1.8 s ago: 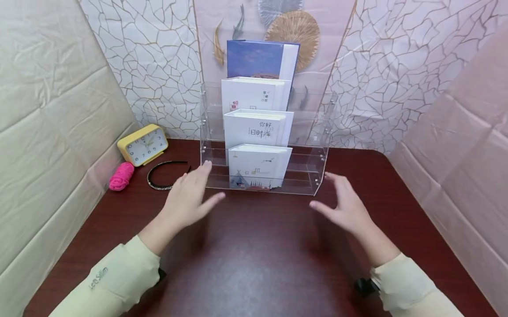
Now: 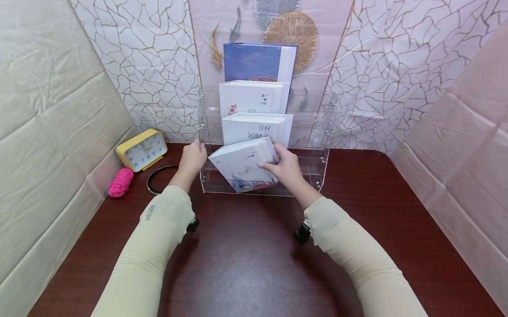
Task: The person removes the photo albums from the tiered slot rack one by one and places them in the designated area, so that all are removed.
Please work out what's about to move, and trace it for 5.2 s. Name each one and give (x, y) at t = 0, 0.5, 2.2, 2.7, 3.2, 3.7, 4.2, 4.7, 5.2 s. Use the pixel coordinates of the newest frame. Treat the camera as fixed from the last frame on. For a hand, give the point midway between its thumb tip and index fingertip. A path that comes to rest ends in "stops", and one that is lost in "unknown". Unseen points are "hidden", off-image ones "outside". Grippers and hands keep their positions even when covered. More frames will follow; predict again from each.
small white photo album with watercolor illustration: (246, 166) (258, 155) hidden (371, 184) (372, 187) (370, 188) (367, 185) stops
white photo album with black Chinese lettering: (255, 130) (255, 130) (255, 130) (255, 130) (255, 130) (255, 130) (255, 130) (255, 130) (255, 144)
right hand: (268, 157) (283, 147) unknown

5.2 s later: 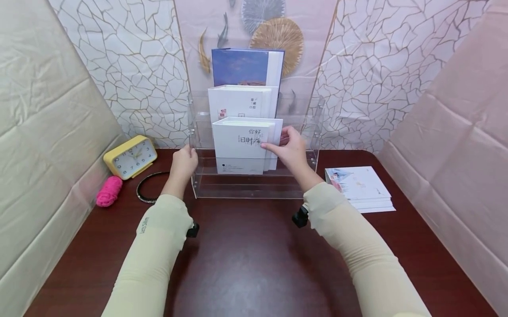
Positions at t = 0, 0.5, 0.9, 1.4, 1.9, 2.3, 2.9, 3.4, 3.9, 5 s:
white photo album with black Chinese lettering: (245, 146) (246, 146) (244, 145) (237, 142) (231, 138) (227, 136) (227, 132) (232, 122) (257, 112) (337, 229)
right hand: (276, 140) (273, 144) (271, 142) (264, 133) (257, 129) (252, 127) (253, 123) (262, 113) (291, 105) (363, 215)

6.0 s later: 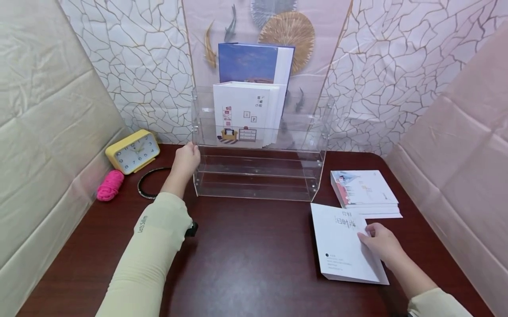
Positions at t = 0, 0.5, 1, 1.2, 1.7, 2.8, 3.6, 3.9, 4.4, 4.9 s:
white photo album with black Chinese lettering: (348, 244) (326, 244) stops
white photo album with yellow armchair drawing: (248, 115) (248, 115) (248, 115) (248, 115) (248, 115) (248, 115) (236, 108) (232, 106) stops
right hand: (367, 230) (350, 224) (317, 191) (307, 175) (288, 132) (274, 117) (263, 102) (258, 99) stops

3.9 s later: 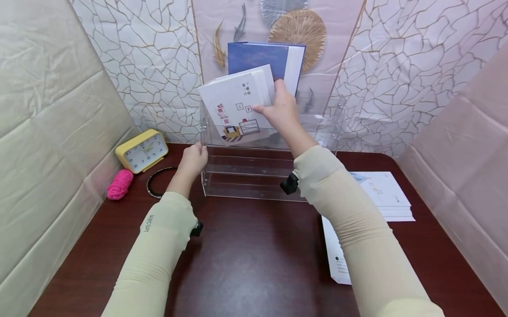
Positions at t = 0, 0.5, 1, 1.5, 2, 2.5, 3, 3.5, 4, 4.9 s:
white photo album with yellow armchair drawing: (240, 106) (241, 105) (240, 104) (243, 98) (249, 91) (254, 86) (265, 77) (287, 79) (292, 151) (281, 237)
right hand: (267, 99) (267, 99) (267, 97) (271, 92) (279, 86) (286, 82) (297, 73) (320, 78) (324, 152) (303, 224)

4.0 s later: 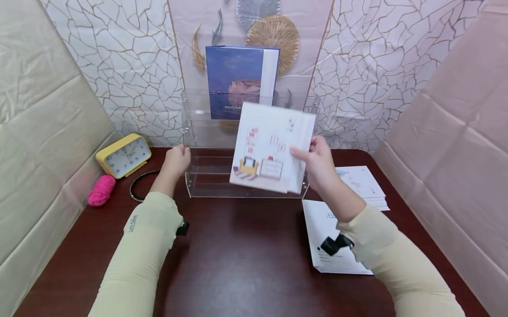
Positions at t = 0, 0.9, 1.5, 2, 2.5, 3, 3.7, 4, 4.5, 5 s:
white photo album with yellow armchair drawing: (271, 148) (266, 232) (267, 234) (267, 235) (260, 231) stops
blue photo album with seascape cover: (240, 82) (240, 82) (240, 82) (240, 82) (240, 82) (240, 82) (242, 84) (242, 83) (223, 70) (219, 68)
right hand: (301, 147) (286, 218) (293, 215) (289, 218) (293, 137) (284, 63) (269, 80) (268, 77) (250, 61) (247, 57)

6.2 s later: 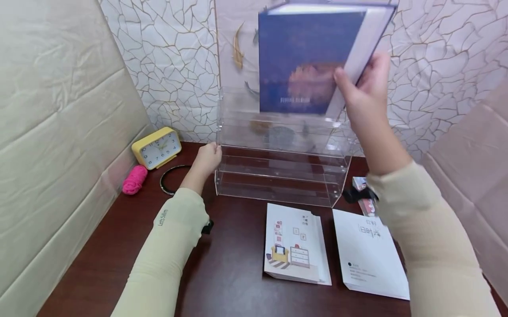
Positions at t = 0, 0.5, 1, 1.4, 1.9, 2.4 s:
blue photo album with seascape cover: (316, 60) (279, 191) (242, 228) (228, 229) (221, 232) hidden
right hand: (348, 67) (309, 180) (268, 205) (258, 211) (252, 225) unknown

